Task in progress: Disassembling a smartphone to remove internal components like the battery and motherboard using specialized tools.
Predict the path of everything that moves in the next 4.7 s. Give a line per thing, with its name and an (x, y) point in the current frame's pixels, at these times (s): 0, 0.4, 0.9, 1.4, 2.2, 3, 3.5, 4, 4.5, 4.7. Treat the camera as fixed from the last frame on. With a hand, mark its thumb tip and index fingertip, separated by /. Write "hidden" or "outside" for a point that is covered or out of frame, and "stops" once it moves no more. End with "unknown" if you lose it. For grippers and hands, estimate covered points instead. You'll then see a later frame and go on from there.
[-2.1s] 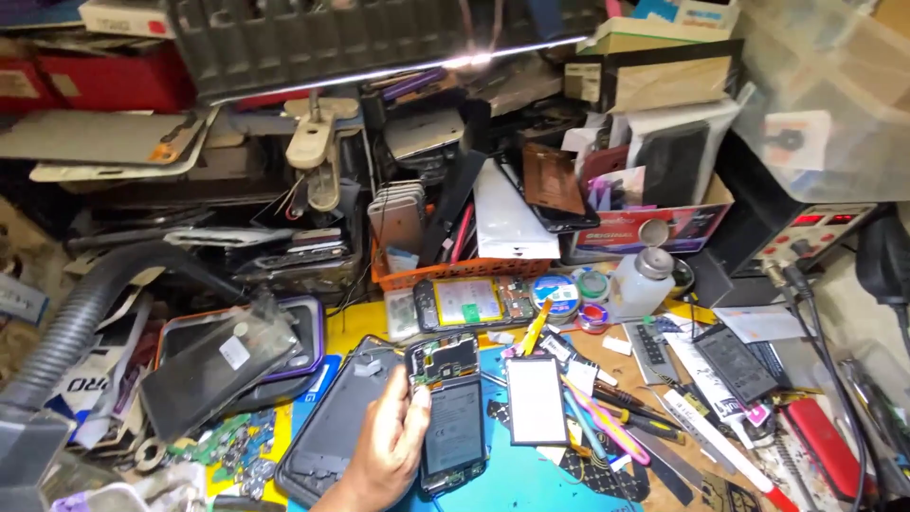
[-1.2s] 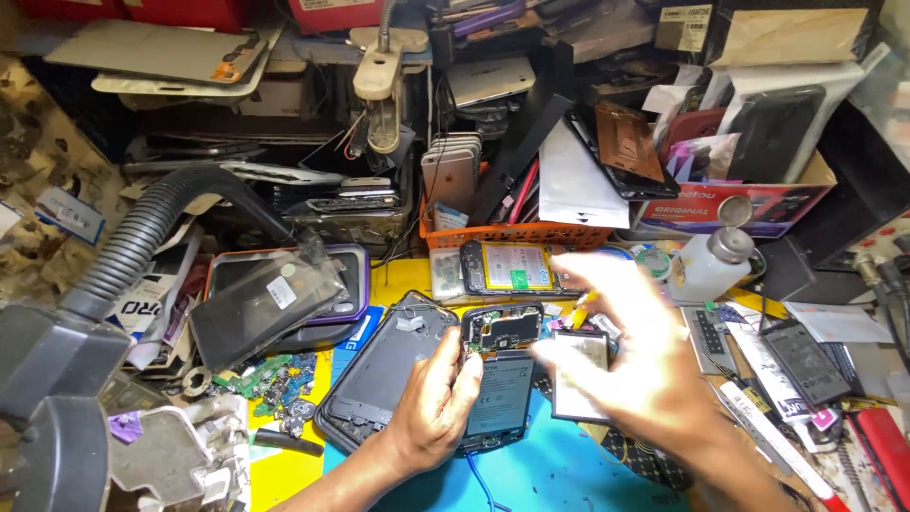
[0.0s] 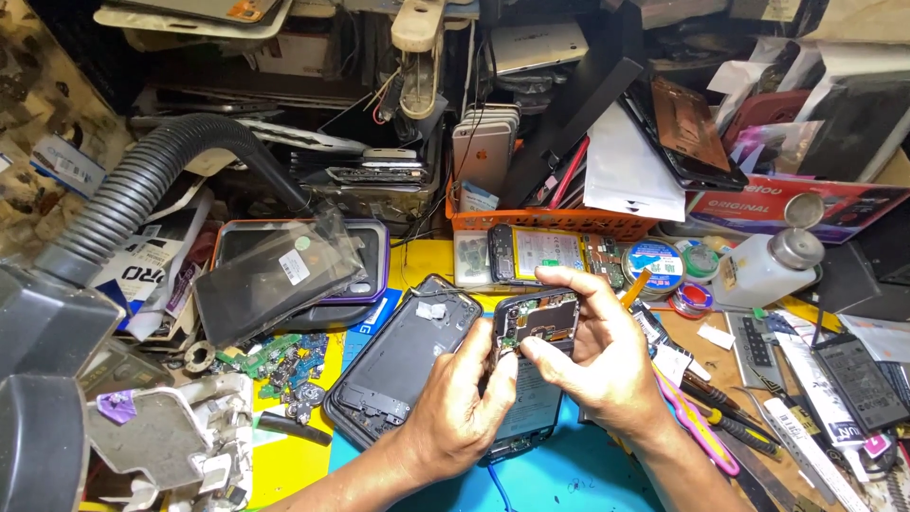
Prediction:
left hand: (513, 357)/(523, 342) (514, 359)/(519, 350) (513, 354)/(520, 347) (512, 355)/(523, 345) (520, 361)/(512, 363) (514, 356)/(520, 349) stops

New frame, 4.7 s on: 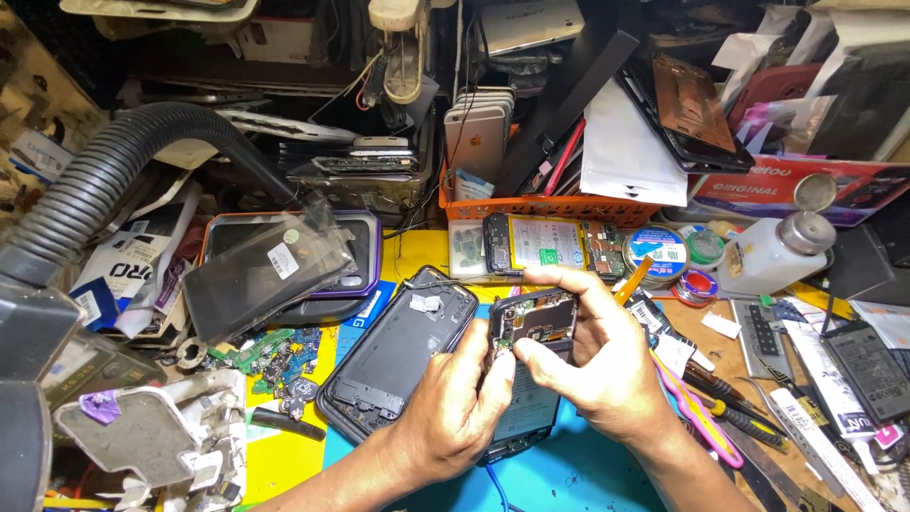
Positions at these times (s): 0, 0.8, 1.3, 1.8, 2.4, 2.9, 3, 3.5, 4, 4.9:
black smartphone with back cover removed: (528, 375) (509, 355) (499, 349) (505, 322) (497, 327) (499, 330) (500, 331) (508, 348) (508, 350) (508, 339)
left hand: (509, 358)/(515, 345) (492, 333)/(502, 330) (488, 328)/(500, 315) (471, 315)/(498, 271) (468, 323)/(491, 255) (471, 323)/(488, 255) (471, 324)/(489, 253) (489, 342)/(494, 258) (490, 342)/(497, 257) (494, 345)/(492, 266)
right hand: (519, 348)/(531, 274) (521, 342)/(515, 323) (502, 342)/(496, 315) (475, 374)/(505, 298) (500, 384)/(497, 316) (502, 373)/(498, 313) (504, 369)/(499, 315) (519, 349)/(505, 327) (521, 347)/(510, 325) (495, 363)/(506, 335)

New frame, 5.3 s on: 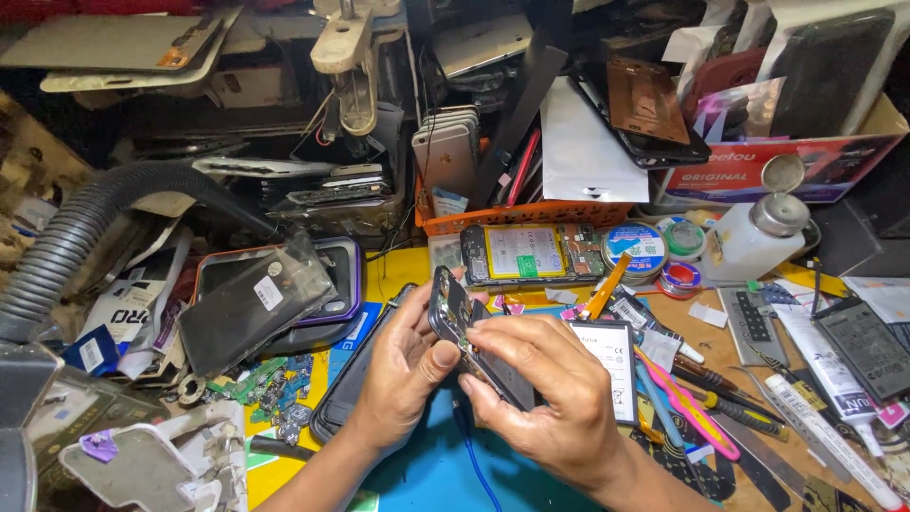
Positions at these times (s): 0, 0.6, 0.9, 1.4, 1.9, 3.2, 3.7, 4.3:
black smartphone with back cover removed: (476, 344) (481, 326) (407, 290) (357, 290) (357, 294) (355, 301) stops
blue charging cable: (475, 462) (475, 462) (475, 462) (471, 461) (429, 397) (425, 385) (425, 385) (430, 392)
left hand: (448, 350)/(461, 276) (519, 416)/(435, 264) (464, 336)/(389, 236) (370, 294)/(402, 311) (349, 287)/(363, 253) (360, 299)/(355, 257) (380, 310)/(352, 257) (398, 313)/(350, 254)
right hand: (464, 375)/(472, 338) (506, 341)/(505, 305) (500, 332)/(506, 345) (444, 427)/(453, 416) (441, 402)/(452, 390) (442, 398)/(452, 400) (444, 401)/(452, 399) (442, 398)/(443, 387)

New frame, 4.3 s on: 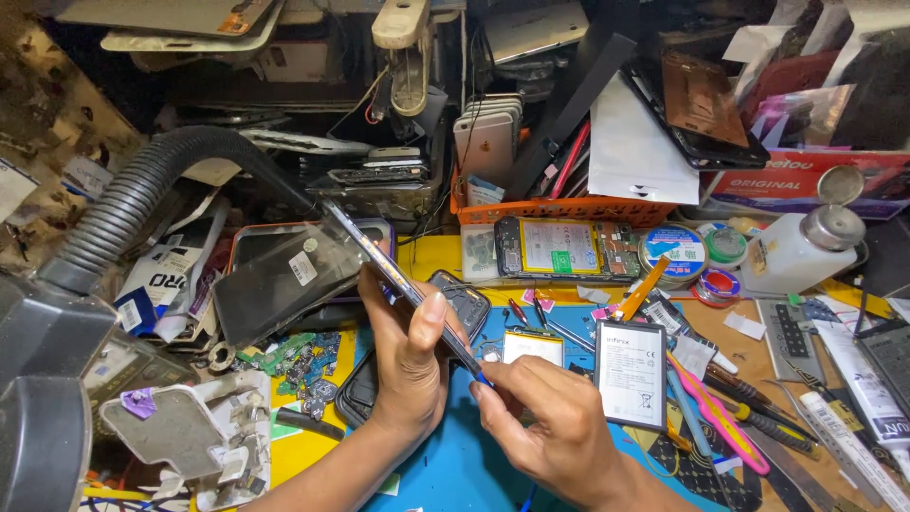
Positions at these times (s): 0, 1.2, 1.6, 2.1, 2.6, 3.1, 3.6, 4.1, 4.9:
black smartphone with back cover removed: (401, 284) (406, 269) (407, 279) (405, 277) (401, 283) (423, 286) (431, 291) (434, 292) (433, 274)
blue charging cable: (483, 381) (512, 446) (517, 456) (476, 394) (481, 391) (500, 444) (518, 443) (506, 444) (471, 394)
left hand: (441, 299)/(392, 237) (451, 300)/(421, 235) (437, 306)/(432, 247) (411, 291)/(438, 245) (434, 328)/(427, 236) (431, 330)/(460, 230) (430, 329)/(475, 248) (432, 327)/(474, 251) (468, 309)/(429, 249)
right hand: (477, 388)/(478, 378) (472, 388)/(472, 366) (468, 401)/(475, 392) (465, 409)/(471, 391) (464, 406)/(472, 398) (483, 388)/(485, 375) (479, 385)/(485, 360) (479, 384)/(479, 366) (472, 401)/(479, 384)

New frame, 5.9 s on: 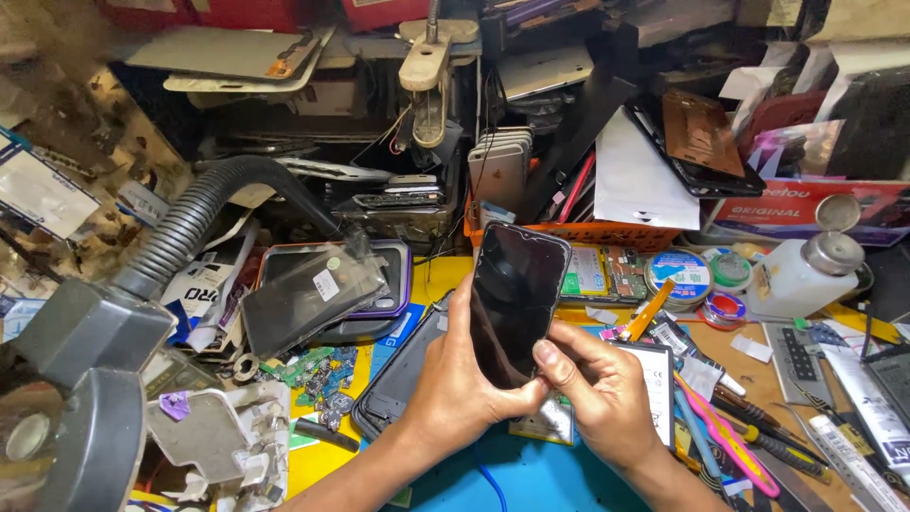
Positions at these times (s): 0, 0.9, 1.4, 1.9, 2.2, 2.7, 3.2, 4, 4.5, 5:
black smartphone with back cover removed: (515, 310) (510, 326) (522, 336) (533, 324) (534, 324) (533, 324) (534, 324) (534, 325) (535, 325) (538, 336)
left hand: (545, 381)/(485, 274) (539, 395)/(515, 289) (531, 419)/(541, 311) (553, 404)/(496, 277) (553, 402)/(492, 275) (554, 395)/(490, 275) (550, 397)/(490, 275) (551, 395)/(489, 274) (552, 396)/(490, 275) (561, 414)/(511, 286)
right hand: (543, 353)/(535, 331) (560, 348)/(537, 319) (566, 347)/(555, 309) (575, 321)/(576, 340) (579, 323)/(569, 332) (581, 322)/(571, 328) (581, 322)/(557, 311) (580, 320)/(559, 308) (582, 321)/(573, 330) (582, 323)/(562, 307)

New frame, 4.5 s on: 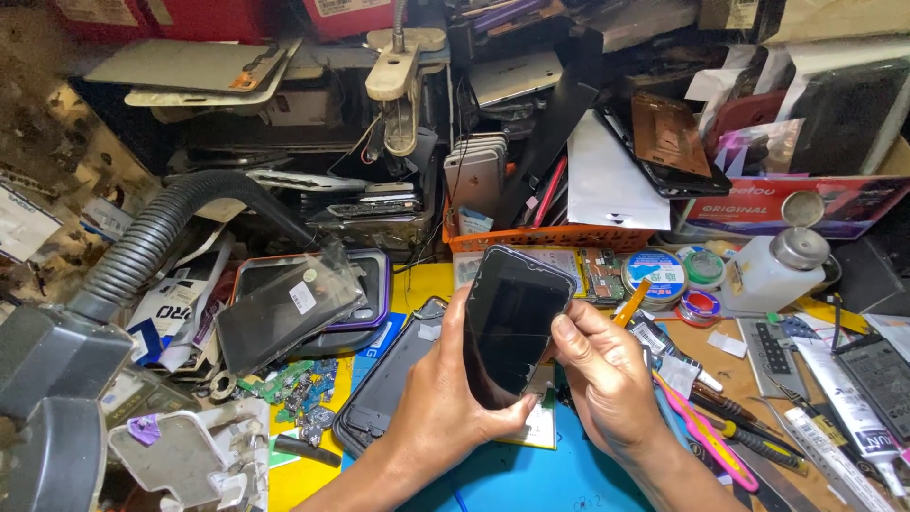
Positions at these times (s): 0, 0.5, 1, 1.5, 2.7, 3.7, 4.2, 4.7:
black smartphone with back cover removed: (512, 329) (515, 340) (498, 359) (503, 345) (494, 334) (466, 315) (440, 375) (416, 389)
blue charging cable: (461, 502) (462, 499) (460, 484) (469, 480) (473, 477) (496, 468) (501, 494) (478, 507)
left hand: (531, 400)/(467, 280) (539, 418)/(488, 291) (495, 409)/(532, 320) (514, 383)/(496, 284) (526, 381)/(475, 280) (499, 355)/(470, 313) (421, 304)/(437, 289) (377, 308)/(404, 271)
right hand: (558, 323)/(550, 333) (558, 326)/(538, 310) (536, 351)/(528, 312) (540, 347)/(527, 314) (523, 366)/(511, 304) (501, 407)/(493, 325) (466, 442)/(443, 364) (451, 449)/(453, 361)

